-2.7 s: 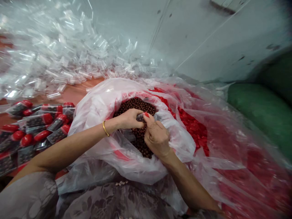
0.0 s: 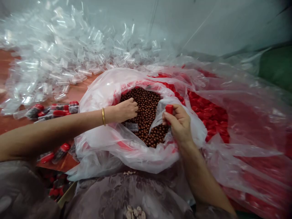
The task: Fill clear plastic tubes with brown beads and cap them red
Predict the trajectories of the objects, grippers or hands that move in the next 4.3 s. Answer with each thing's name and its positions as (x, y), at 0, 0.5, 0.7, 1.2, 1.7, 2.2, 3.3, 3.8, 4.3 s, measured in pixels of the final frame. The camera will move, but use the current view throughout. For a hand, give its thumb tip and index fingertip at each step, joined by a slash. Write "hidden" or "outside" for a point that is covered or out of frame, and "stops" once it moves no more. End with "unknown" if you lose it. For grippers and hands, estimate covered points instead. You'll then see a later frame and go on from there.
clear plastic tube: hidden (136, 110) (141, 107) (144, 105) (146, 109) (145, 108) (146, 121) hidden hidden
red cap: (169, 109) (170, 109) (171, 109) (170, 110) (157, 99) (151, 103) (153, 121) hidden hidden
left hand: (131, 114)/(135, 116) (132, 113)/(132, 113) (140, 112)/(141, 110) (148, 114)/(147, 104) (154, 115)/(152, 109) (149, 115)/(148, 109) (145, 125)/(145, 122) unknown
right hand: (164, 112)/(166, 109) (165, 112)/(166, 109) (166, 112)/(168, 110) (166, 109)/(162, 111) (159, 102)/(153, 97) (154, 109)/(149, 96) (166, 91)/(140, 86) (174, 95)/(173, 94) (188, 87)/(189, 88)

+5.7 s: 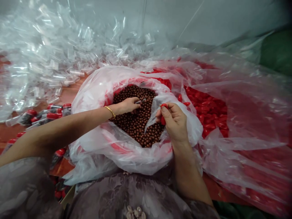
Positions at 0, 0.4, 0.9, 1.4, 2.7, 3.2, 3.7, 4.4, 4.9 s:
clear plastic tube: (140, 102) (145, 96) (134, 91) (138, 94) (141, 98) (139, 98) (142, 103) (148, 111) hidden
red cap: (164, 107) (163, 106) (137, 118) (161, 83) (149, 88) (141, 91) (144, 100) (145, 109) (52, 103)
left hand: (140, 105)/(141, 105) (145, 104)/(147, 99) (137, 97)/(138, 91) (140, 102)/(140, 96) (133, 101)/(143, 98) (144, 104)/(142, 102) (147, 111)/(143, 110) (145, 119)/(144, 113) (56, 110)/(57, 111)
right hand: (161, 107)/(160, 108) (162, 106)/(159, 108) (137, 118)/(138, 116) (147, 88)/(147, 89) (148, 86)/(145, 90) (143, 94)/(137, 88) (146, 96)/(141, 100) (137, 82)/(129, 86) (140, 88)/(132, 95)

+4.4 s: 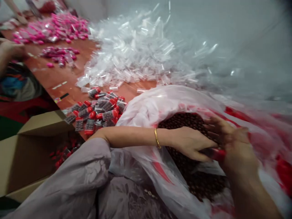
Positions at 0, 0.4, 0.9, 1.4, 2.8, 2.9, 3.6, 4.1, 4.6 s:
red cap: (221, 155) (133, 96) hidden hidden hidden hidden hidden hidden hidden
bunch of red-capped bead tubes: (95, 113) (95, 113) (99, 118) (104, 118) (72, 148) stops
bunch of red-capped bead tubes: hidden hidden hidden (92, 100) (88, 106) (87, 107) (97, 116) (60, 137) (57, 149)
left hand: (214, 164)/(209, 154) (134, 103)/(130, 102) (107, 99)/(109, 95) (103, 107)/(106, 102) (81, 108)/(78, 105) (82, 109)/(79, 107) (95, 110)/(96, 105) (57, 133)/(56, 132) (108, 151)/(108, 135)
right hand: (240, 125)/(208, 117) (247, 136)/(214, 132) (108, 138)/(108, 104) (107, 128)/(107, 105) (87, 100)/(91, 91) (85, 105)/(90, 98) (108, 133)/(103, 105) (74, 146)/(63, 128) (123, 135)/(118, 117)

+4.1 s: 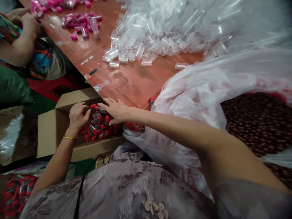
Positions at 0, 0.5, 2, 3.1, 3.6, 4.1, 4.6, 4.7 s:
bunch of red-capped bead tubes: (97, 113) (97, 124) hidden hidden hidden hidden hidden hidden
handful of clear plastic tubes: hidden hidden (240, 33) outside outside stops
left hand: (91, 110)/(89, 109) (149, 131)/(147, 114) (190, 23)/(174, 31) outside (264, 96)/(271, 91) (265, 137)/(251, 135) (261, 137)/(258, 130) (268, 138)/(271, 128)
right hand: (110, 123)/(98, 105) (162, 116)/(154, 96) unknown

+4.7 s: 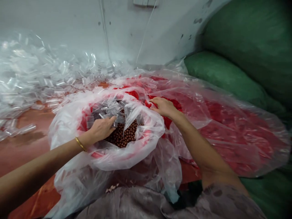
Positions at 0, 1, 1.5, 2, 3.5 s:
red cap: hidden (153, 107) (134, 115) hidden (122, 116)
left hand: (114, 127)/(114, 120) (115, 124)/(116, 124) (120, 127)/(119, 129) (121, 124)/(119, 118) (122, 127)/(121, 123)
right hand: (151, 107)/(148, 102) (150, 109)/(151, 108) (133, 116)/(133, 115) unknown

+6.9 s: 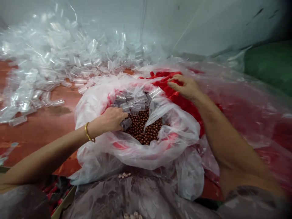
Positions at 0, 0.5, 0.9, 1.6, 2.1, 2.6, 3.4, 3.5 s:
clear plastic tube: (126, 123) (130, 121) (136, 120) (141, 115) (145, 111) (144, 112) (139, 122) (137, 119)
red cap: hidden hidden hidden (188, 77) (185, 91) (156, 107) (153, 118) (153, 115)
left hand: (122, 125)/(125, 118) (127, 122)/(133, 123) (137, 125)/(136, 121) (139, 120)/(139, 121) (153, 118)/(150, 110) (152, 121)/(148, 114) (143, 128)/(139, 123) (142, 125)/(138, 120)
right hand: (166, 84)/(166, 82) (182, 66)/(175, 71) (173, 77)/(172, 78) (181, 71)/(177, 75) (177, 93)/(178, 89) (156, 112)/(157, 108) (139, 123)/(145, 121) (143, 117)/(145, 117)

